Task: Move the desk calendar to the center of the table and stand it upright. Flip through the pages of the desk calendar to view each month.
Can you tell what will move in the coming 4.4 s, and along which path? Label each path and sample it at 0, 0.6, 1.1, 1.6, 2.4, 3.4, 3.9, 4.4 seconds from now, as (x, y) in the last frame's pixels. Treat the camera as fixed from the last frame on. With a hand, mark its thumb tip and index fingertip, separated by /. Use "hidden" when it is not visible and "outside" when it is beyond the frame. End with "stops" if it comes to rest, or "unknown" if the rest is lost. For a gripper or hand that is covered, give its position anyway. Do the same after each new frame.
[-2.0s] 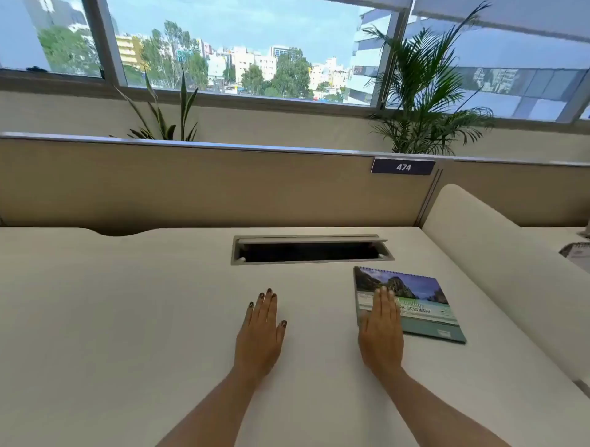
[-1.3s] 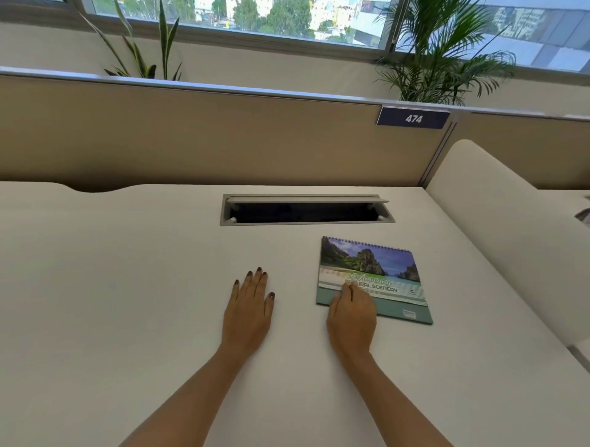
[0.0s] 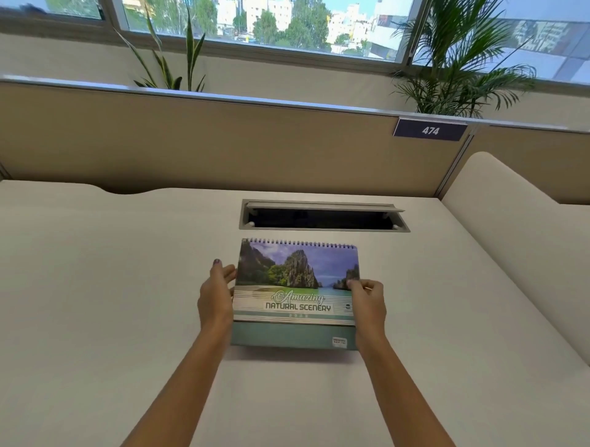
spiral-bound desk calendar: (297, 295) (286, 298) (286, 302) (287, 305) stops
left hand: (215, 261)/(237, 264) (193, 280)/(219, 266) (190, 285)/(218, 272) (185, 284)/(220, 276) (165, 287)/(221, 280) (169, 291)/(218, 278) (169, 293)/(218, 280) (169, 292)/(220, 284)
right hand: (351, 281)/(356, 284) (361, 310)/(362, 300) (349, 320)/(357, 322) (355, 328)/(361, 326) (399, 258)/(361, 239) (363, 329)/(363, 314) (349, 337)/(361, 322) (354, 341)/(359, 339)

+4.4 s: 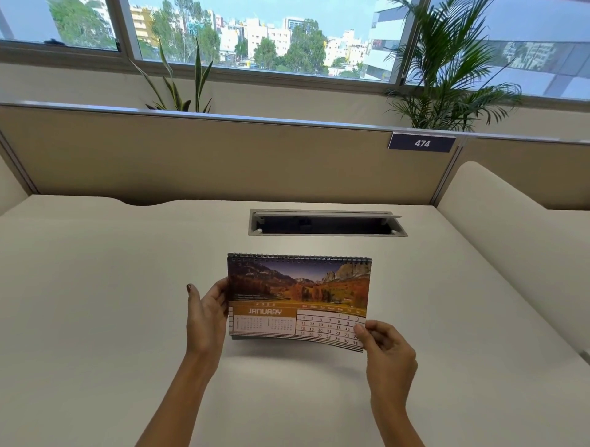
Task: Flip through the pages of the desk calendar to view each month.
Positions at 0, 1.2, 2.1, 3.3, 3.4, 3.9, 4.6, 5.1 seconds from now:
right hand: (358, 327)/(362, 324) (337, 266)/(335, 253) (359, 311)/(360, 313) (335, 276)/(333, 254) (339, 275)/(338, 250) (354, 317)/(369, 299) (357, 310)/(364, 310) (360, 315)/(368, 317)

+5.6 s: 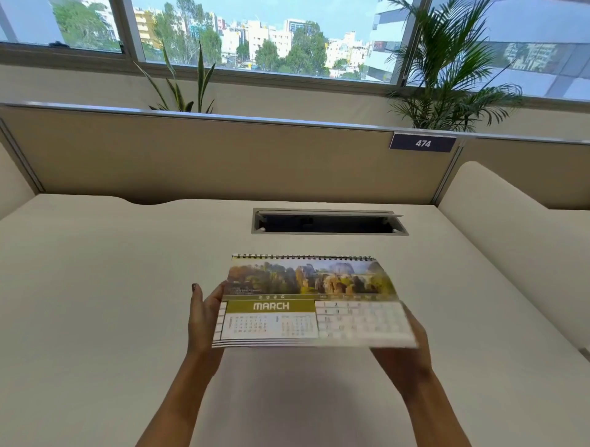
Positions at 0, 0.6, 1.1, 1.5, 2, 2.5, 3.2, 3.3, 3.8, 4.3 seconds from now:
right hand: (384, 293)/(360, 289) (324, 268)/(330, 243) (334, 269)/(348, 243) (363, 299)/(386, 283) (357, 308)/(372, 293) (365, 304)/(368, 301) (365, 307)/(368, 306) (365, 307)/(371, 307) (391, 293)/(369, 294) (358, 266)/(351, 246)

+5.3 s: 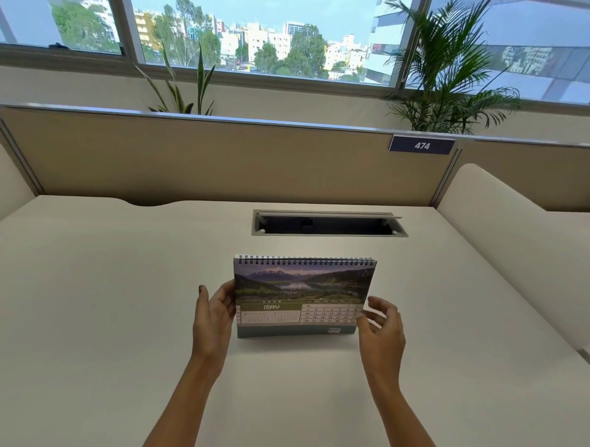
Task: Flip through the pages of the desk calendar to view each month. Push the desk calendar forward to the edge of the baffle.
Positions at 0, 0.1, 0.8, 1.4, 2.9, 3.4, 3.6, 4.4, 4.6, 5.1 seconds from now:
spiral-bound desk calendar: (301, 297) (301, 297) (303, 298) (300, 297) (302, 298) (302, 297) (301, 296) (231, 258) (218, 244) (204, 214)
left hand: (207, 286)/(241, 278) (207, 285)/(242, 278) (207, 286)/(243, 279) (208, 286)/(246, 278) (209, 285)/(244, 278) (216, 298)/(247, 290) (218, 309)/(245, 300) (159, 279)/(179, 270) (148, 264)/(168, 256) (148, 235)/(160, 230)
right hand: (360, 312)/(370, 299) (357, 310)/(370, 302) (370, 313)/(371, 314) (382, 281)/(369, 268) (375, 290)/(359, 292) (369, 297)/(350, 299) (365, 302)/(348, 302) (289, 261)/(282, 263) (272, 246)/(266, 250) (253, 220)/(249, 224)

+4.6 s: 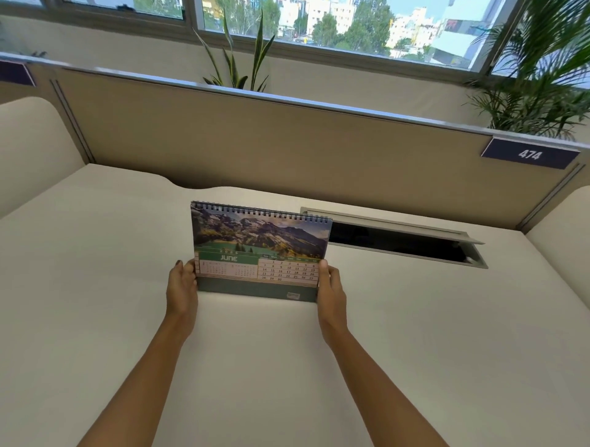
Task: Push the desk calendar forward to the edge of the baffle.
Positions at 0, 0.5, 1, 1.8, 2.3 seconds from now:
spiral-bound desk calendar: (260, 253) (248, 211) (246, 198) (249, 192) (249, 194)
left hand: (182, 264)/(204, 256) (186, 226)/(198, 221) (180, 219)/(191, 208) (204, 219)/(201, 204) (206, 227)/(196, 211)
right hand: (324, 264)/(315, 266) (303, 225)/(296, 228) (290, 230)/(294, 226) (283, 240)/(290, 226) (282, 248)/(290, 233)

